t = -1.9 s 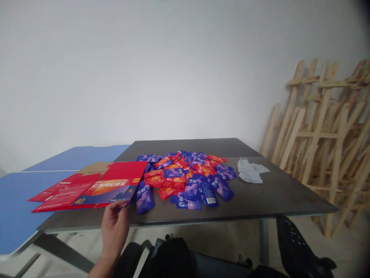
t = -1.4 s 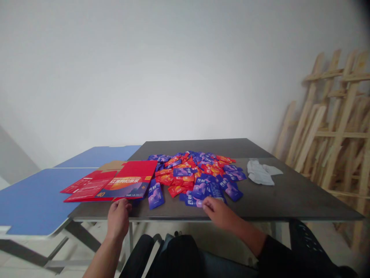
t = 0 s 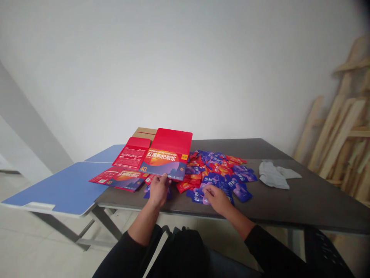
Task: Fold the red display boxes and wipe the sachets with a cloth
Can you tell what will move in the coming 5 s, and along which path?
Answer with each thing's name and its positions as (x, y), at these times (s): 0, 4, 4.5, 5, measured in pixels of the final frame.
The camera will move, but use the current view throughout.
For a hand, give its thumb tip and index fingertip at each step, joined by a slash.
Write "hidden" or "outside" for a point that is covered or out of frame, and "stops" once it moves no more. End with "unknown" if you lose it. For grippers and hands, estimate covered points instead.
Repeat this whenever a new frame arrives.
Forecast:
red cardboard display box: (155, 157) (213, 158) (212, 158) (208, 159)
left hand: (168, 173)/(166, 175) (205, 176)/(206, 172) (203, 181)/(205, 181) (204, 180)/(205, 181)

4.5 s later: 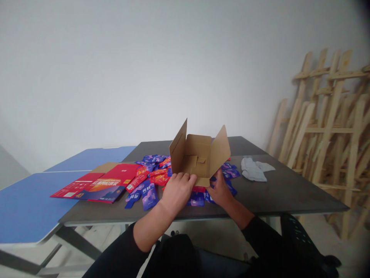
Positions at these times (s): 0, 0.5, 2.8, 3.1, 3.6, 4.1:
red cardboard display box: (198, 159) (195, 160) (192, 160) (193, 160) (191, 157) (190, 155)
left hand: (190, 183)/(192, 183) (191, 182)/(192, 182) (199, 193)/(191, 182) (195, 190)/(189, 184) (178, 188)/(183, 179) (181, 177)/(183, 176)

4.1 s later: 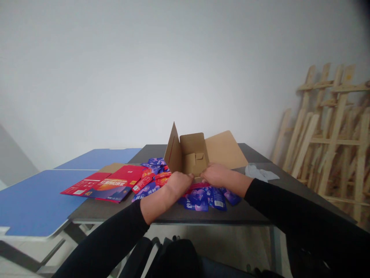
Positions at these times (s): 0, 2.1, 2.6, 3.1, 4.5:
red cardboard display box: (195, 160) (213, 166) (213, 166) (206, 163) (223, 145)
left hand: (187, 180)/(188, 180) (197, 188)/(198, 187) (197, 187)/(198, 185) (190, 179)/(189, 177) (184, 189)/(190, 185)

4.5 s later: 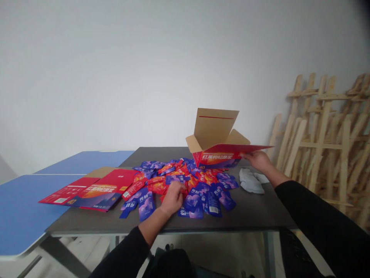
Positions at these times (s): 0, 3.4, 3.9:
red cardboard display box: (219, 148) (212, 142) (212, 142)
left hand: (178, 195)/(185, 191) (190, 205)/(186, 212) (188, 206)/(187, 211)
right hand: (242, 154)/(244, 160) (211, 155)/(210, 155) (210, 162)/(209, 164)

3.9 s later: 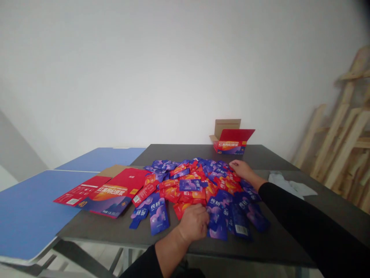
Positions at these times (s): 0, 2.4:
red cardboard display box: (104, 192) (74, 167)
left hand: (207, 220)/(206, 225) (85, 181)/(77, 179)
right hand: (230, 164)/(229, 166) (226, 197)/(223, 199)

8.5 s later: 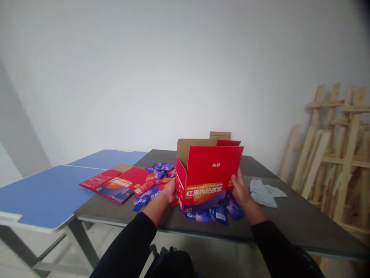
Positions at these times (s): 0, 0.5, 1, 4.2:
red cardboard display box: (205, 179) (202, 175) (203, 173) (197, 147)

